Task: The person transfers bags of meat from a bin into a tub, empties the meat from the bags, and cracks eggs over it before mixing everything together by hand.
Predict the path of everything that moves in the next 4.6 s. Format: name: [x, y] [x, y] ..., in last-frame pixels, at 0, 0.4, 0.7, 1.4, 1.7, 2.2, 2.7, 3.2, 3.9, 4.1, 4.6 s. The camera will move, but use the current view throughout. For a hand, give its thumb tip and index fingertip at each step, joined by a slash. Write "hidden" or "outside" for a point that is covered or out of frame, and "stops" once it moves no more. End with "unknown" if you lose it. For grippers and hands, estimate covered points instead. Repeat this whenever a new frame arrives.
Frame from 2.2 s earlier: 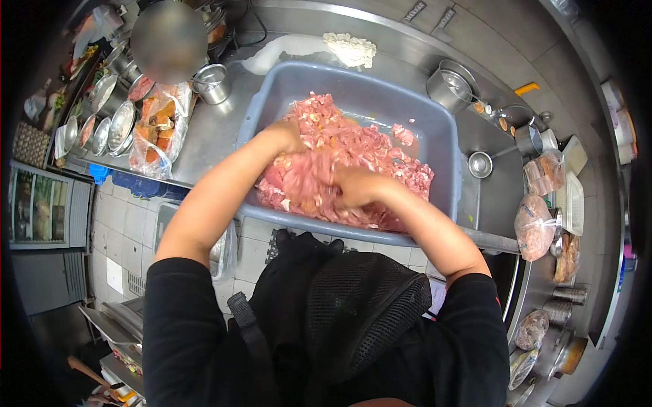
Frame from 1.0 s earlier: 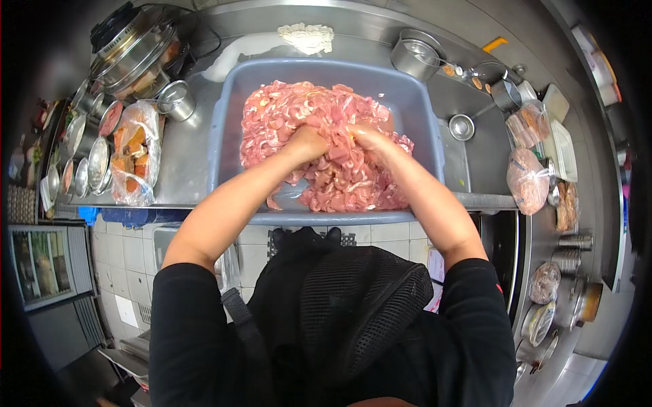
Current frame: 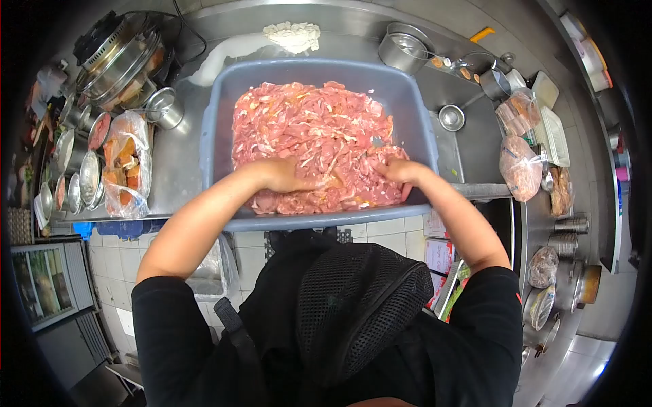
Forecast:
pile of sliced raw meat: [316, 149] [309, 147] [305, 148] [302, 136] [311, 141] [313, 144] [317, 144] [311, 150] [309, 149] [310, 148] [317, 146]
left hand: [314, 190]/[296, 167] [311, 117]/[312, 130] [278, 202]/[271, 168] [286, 118]/[287, 96] [289, 115]/[278, 98] [305, 80]/[296, 79] [318, 73]/[309, 78] [273, 111]/[256, 94] [270, 208]/[257, 200] [294, 185]/[279, 171] [286, 153]/[272, 136]
right hand: [371, 162]/[386, 162] [304, 127]/[295, 138] [356, 180]/[352, 152] [300, 120]/[308, 102] [326, 136]/[329, 115] [339, 102]/[338, 109] [326, 81]/[317, 90] [308, 182]/[288, 170] [337, 104]/[338, 91] [329, 104]/[340, 103] [350, 108]/[352, 105]

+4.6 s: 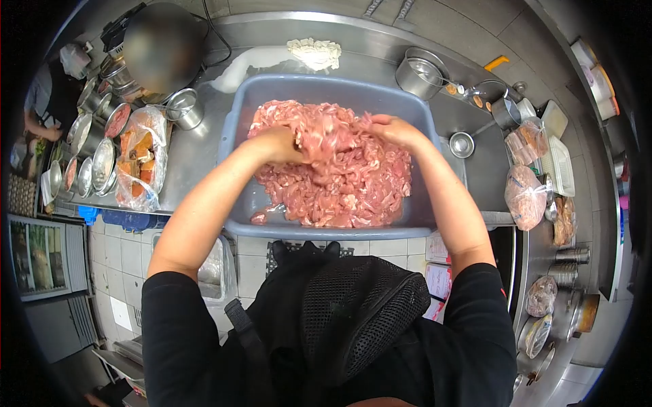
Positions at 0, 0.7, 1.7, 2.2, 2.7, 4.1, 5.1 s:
pile of sliced raw meat: [331, 163] [327, 162] [321, 167] [327, 166] [326, 167] [315, 156] [325, 165]
left hand: [301, 167]/[289, 149] [314, 131]/[311, 117] [313, 146]/[310, 127] [332, 124]/[323, 135] [275, 202]/[269, 192] [305, 199]/[306, 196] [304, 168]/[296, 166]
right hand: [366, 129]/[367, 127] [333, 117]/[331, 121] [324, 135]/[319, 133] [322, 154]/[323, 135] [371, 174]/[368, 151] [304, 153]/[295, 159] [337, 138]/[332, 130]

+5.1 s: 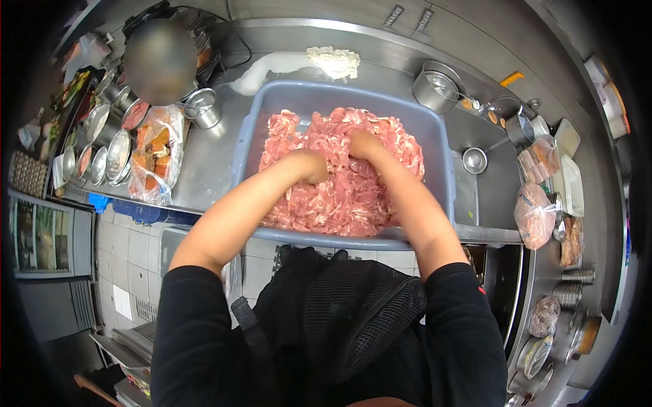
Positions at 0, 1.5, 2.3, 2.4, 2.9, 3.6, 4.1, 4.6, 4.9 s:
left hand: [318, 176]/[310, 173] [357, 146]/[356, 145] [333, 100]/[336, 115] [329, 105]/[337, 116] [319, 219]/[313, 201] [313, 237]/[294, 226] [330, 186]/[327, 165] [279, 182]/[288, 155] [289, 185]/[301, 166]
right hand: [352, 148]/[348, 139] [352, 134]/[353, 133] [346, 110]/[332, 119] [343, 116]/[331, 125] [359, 158]/[365, 153] [388, 196]/[400, 180] [336, 153]/[324, 155] [365, 224]/[368, 210] [387, 201]/[383, 183]

